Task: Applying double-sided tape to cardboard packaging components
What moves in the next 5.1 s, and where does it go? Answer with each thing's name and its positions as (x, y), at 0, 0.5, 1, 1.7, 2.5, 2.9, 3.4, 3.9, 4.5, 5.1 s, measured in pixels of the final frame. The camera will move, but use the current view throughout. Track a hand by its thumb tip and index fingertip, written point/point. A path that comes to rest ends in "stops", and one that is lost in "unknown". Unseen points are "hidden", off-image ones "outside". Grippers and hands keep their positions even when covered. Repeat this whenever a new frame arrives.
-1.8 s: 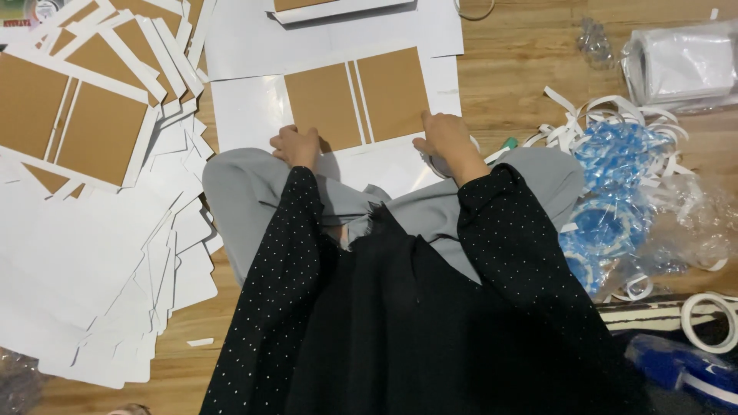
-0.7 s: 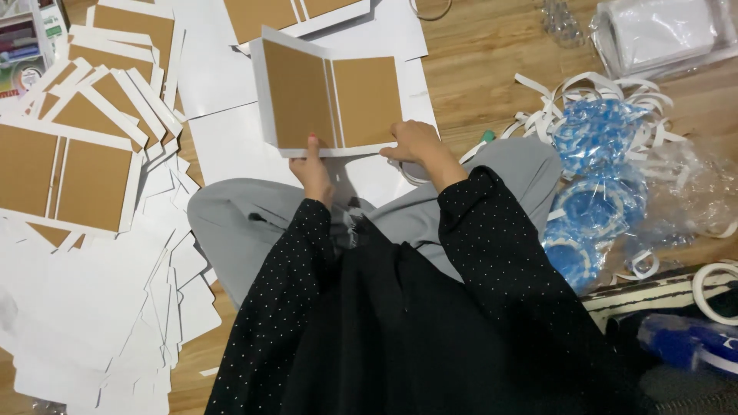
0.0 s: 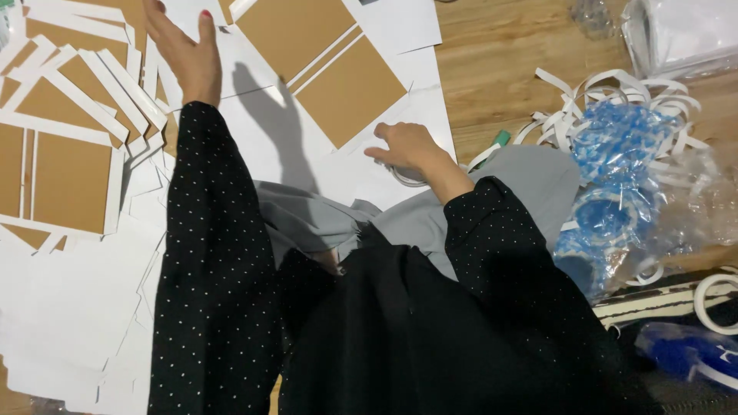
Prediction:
roll of white double-sided tape: (407, 168) (400, 143) (400, 143) (400, 143) (400, 143) (400, 143) (392, 145) (358, 140) (382, 149) (410, 136)
right hand: (370, 151)/(381, 136) (216, 330)/(215, 303) outside/(160, 408) (220, 399)/(218, 394) unknown

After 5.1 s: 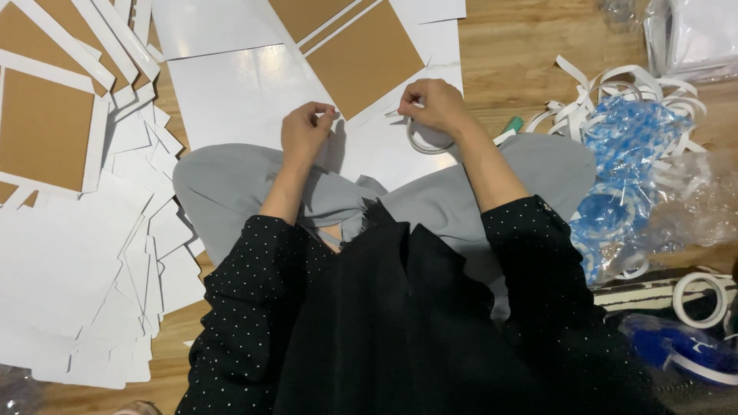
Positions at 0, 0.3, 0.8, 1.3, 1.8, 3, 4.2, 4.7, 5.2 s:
roll of white double-sided tape: (430, 131) (408, 127) (395, 122) (395, 122) (394, 122) (457, 81) (467, 75) (464, 80) (478, 54)
left hand: (332, 116)/(333, 116) (348, 121)/(347, 108) (342, 123)/(344, 107) (338, 125)/(346, 107) (356, 122)/(345, 104) (354, 128)/(339, 100) (354, 129)/(339, 101) (402, 112)/(416, 78) (413, 116)/(420, 91)
right hand: (396, 111)/(406, 109) (376, 116)/(382, 112) (367, 113)/(372, 111) (366, 115)/(371, 111) (370, 114)/(375, 112) (438, 74)/(438, 71) (436, 71)/(436, 65) (437, 66)/(435, 70) (433, 72)/(429, 79)

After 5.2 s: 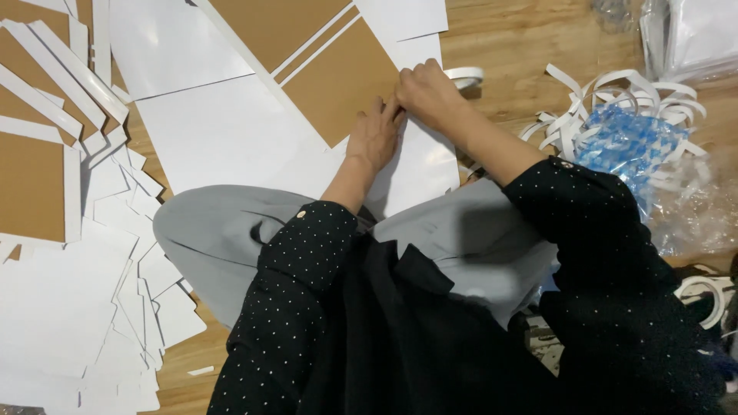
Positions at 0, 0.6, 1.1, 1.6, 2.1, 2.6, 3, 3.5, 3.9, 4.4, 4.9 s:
brown cardboard cover with white flaps: (317, 45) (317, 45) (317, 45) (317, 45) (317, 45) (317, 45) (317, 45) (317, 45) (293, 40) outside outside
roll of white double-sided tape: (459, 78) (464, 79) (472, 71) (474, 62) (447, 119) (444, 106) (460, 122) (423, 137) (423, 130) (436, 145) (446, 152)
left hand: (397, 135)/(403, 108) (397, 135)/(404, 102) (400, 132)/(407, 89) (399, 137)/(405, 95) (403, 133)/(404, 85) (407, 132)/(405, 82) (403, 145)/(390, 100) (209, 49)/(194, 67) (228, 47)/(214, 43) outside unknown
right hand: (415, 89)/(411, 96) (412, 87)/(408, 90) (420, 84)/(418, 89) (417, 79)/(417, 86) (415, 81)/(415, 81) (449, 52)/(452, 54) (440, 43)/(445, 59) (366, 93)/(393, 85) (378, 84)/(380, 58) (406, 96)/(421, 109) (415, 125)/(422, 104)

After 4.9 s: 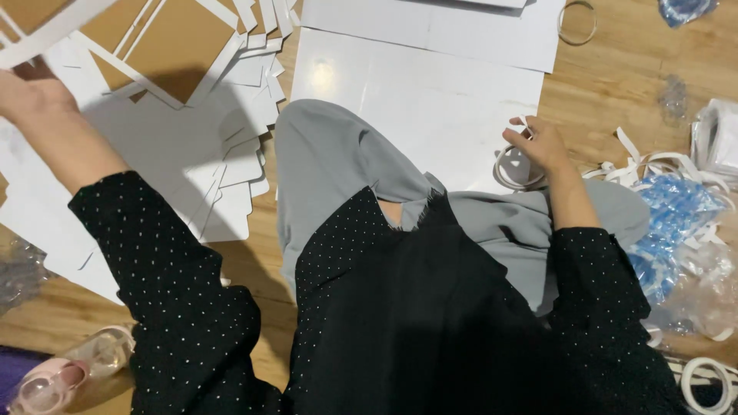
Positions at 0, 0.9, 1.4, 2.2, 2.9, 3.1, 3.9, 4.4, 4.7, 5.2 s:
brown cardboard cover with white flaps: (115, 40) (149, 51) stops
roll of white double-sided tape: (520, 166) (503, 141) (488, 147) (541, 134) (546, 124) (546, 124) (505, 158) (422, 150) stops
brown cardboard cover with white flaps: hidden hidden hidden outside outside (448, 12) (448, 75) stops
right hand: (506, 134)/(513, 123) (480, 136)/(479, 118) (477, 120)/(478, 121) (524, 104)/(532, 97) (524, 98)/(522, 97) (525, 94)/(526, 94) (489, 129)/(494, 133) (407, 123)/(412, 128) (401, 120)/(405, 124) (402, 124)/(405, 126)

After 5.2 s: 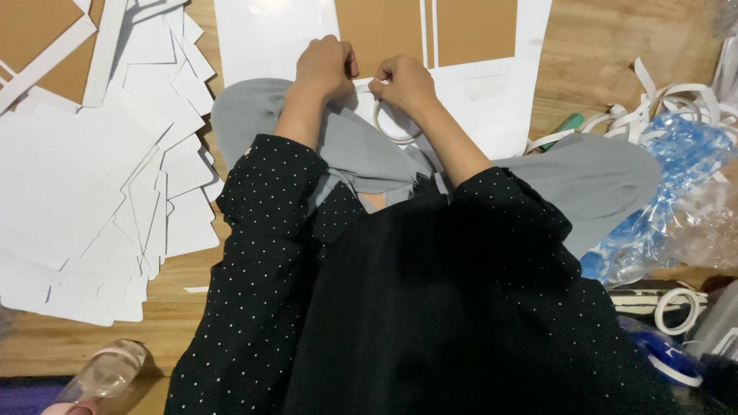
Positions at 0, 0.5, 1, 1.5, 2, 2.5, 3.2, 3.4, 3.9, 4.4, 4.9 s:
roll of white double-sided tape: (398, 119) (395, 119) (465, 103) (540, 94) (535, 97) (529, 99) (514, 103) (514, 102) (517, 101) (537, 83) (571, 61)
left hand: (338, 80)/(352, 77) (354, 87)/(350, 75) (350, 87)/(349, 71) (350, 87)/(349, 72) (351, 87)/(347, 73) (351, 89)/(346, 73) (426, 131)/(408, 83) (381, 122)/(349, 88) (472, 110)/(490, 79) (478, 114)/(487, 80) (474, 110)/(484, 80)
right hand: (377, 87)/(381, 90) (375, 87)/(379, 88) (424, 83)/(448, 80) (514, 71)/(532, 72) (525, 72)/(545, 66) (524, 71)/(533, 65) (514, 68)/(509, 63) (513, 67)/(507, 63) (505, 69)/(509, 62) (503, 64)/(503, 64) (522, 42)/(521, 41)

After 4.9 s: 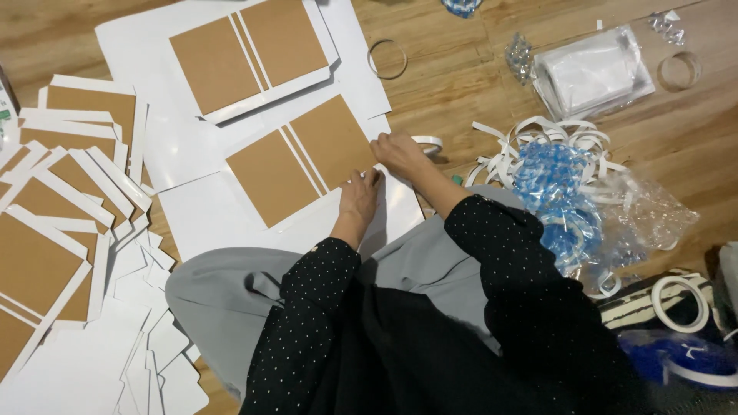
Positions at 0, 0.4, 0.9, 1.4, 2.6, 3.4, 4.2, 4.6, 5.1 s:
roll of white double-sided tape: (424, 145) (411, 191) (416, 201) (417, 195) (416, 195) (413, 197) (413, 205) (407, 206) (418, 199)
brown cardboard cover with white flaps: (303, 160) (303, 160) (308, 163) (305, 163) (305, 160) (305, 160) (304, 160) (305, 158) (261, 151)
left hand: (376, 205)/(373, 183) (377, 210)/(377, 177) (268, 211)/(238, 224) (277, 212)/(270, 223) (274, 212)/(262, 226) (261, 206)/(246, 208) (256, 202)/(242, 205) (311, 196)/(301, 197) (202, 154)/(203, 153)
right hand: (382, 150)/(383, 149) (373, 147)/(399, 144) (367, 198)/(375, 164) (373, 196)/(374, 170) (378, 197)/(376, 174) (375, 198)/(375, 175) (370, 199)/(373, 176) (367, 199)/(374, 177) (383, 186)/(393, 181)

